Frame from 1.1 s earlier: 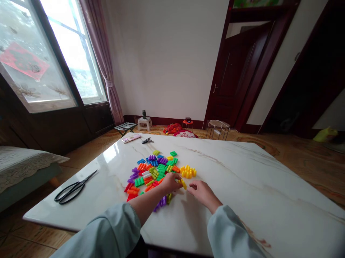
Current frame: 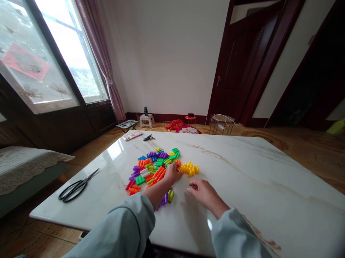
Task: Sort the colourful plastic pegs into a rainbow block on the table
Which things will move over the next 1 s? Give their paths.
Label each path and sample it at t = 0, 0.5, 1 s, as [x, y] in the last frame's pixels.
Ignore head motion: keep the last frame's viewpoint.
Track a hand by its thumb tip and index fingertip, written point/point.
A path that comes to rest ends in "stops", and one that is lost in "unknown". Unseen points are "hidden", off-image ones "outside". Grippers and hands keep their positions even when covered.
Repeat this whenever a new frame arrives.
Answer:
left hand: [180, 174]/[179, 168] [165, 154]/[168, 150] [170, 157]/[174, 154]
right hand: [189, 190]/[188, 187] [179, 199]/[177, 194] [178, 206]/[174, 199]

